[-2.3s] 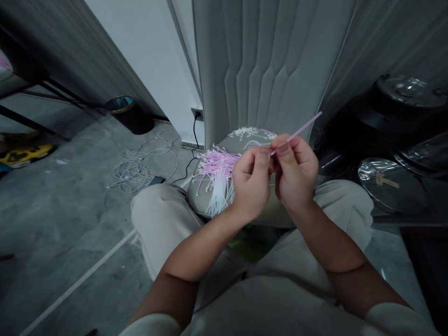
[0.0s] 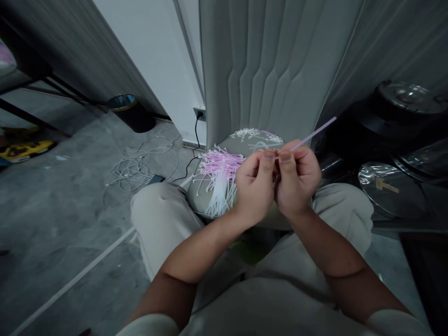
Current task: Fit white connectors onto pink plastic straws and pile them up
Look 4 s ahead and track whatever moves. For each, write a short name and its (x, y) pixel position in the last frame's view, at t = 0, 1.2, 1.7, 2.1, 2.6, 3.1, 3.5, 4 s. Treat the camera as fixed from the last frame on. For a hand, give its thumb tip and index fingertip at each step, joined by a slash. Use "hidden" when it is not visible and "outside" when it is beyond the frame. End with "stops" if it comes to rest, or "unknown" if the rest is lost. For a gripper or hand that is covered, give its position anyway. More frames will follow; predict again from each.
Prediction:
pink plastic straw: (307, 138) (312, 137) (314, 138) (304, 149) (311, 147) (315, 148) (318, 153) (318, 157)
small white connector: hidden hidden (275, 149) (272, 149) (272, 148) (280, 160) stops
left hand: (271, 151)/(274, 172) (271, 150)/(273, 171) (271, 148)/(271, 172) (265, 145)/(267, 167) (266, 146)/(269, 169) (275, 151)/(274, 174) stops
right hand: (285, 152)/(282, 165) (284, 153)/(279, 159) (283, 148)/(281, 148) (280, 143)/(277, 136) (289, 143)/(278, 157) (293, 145)/(284, 168) (296, 147)/(284, 169) (293, 151)/(282, 170)

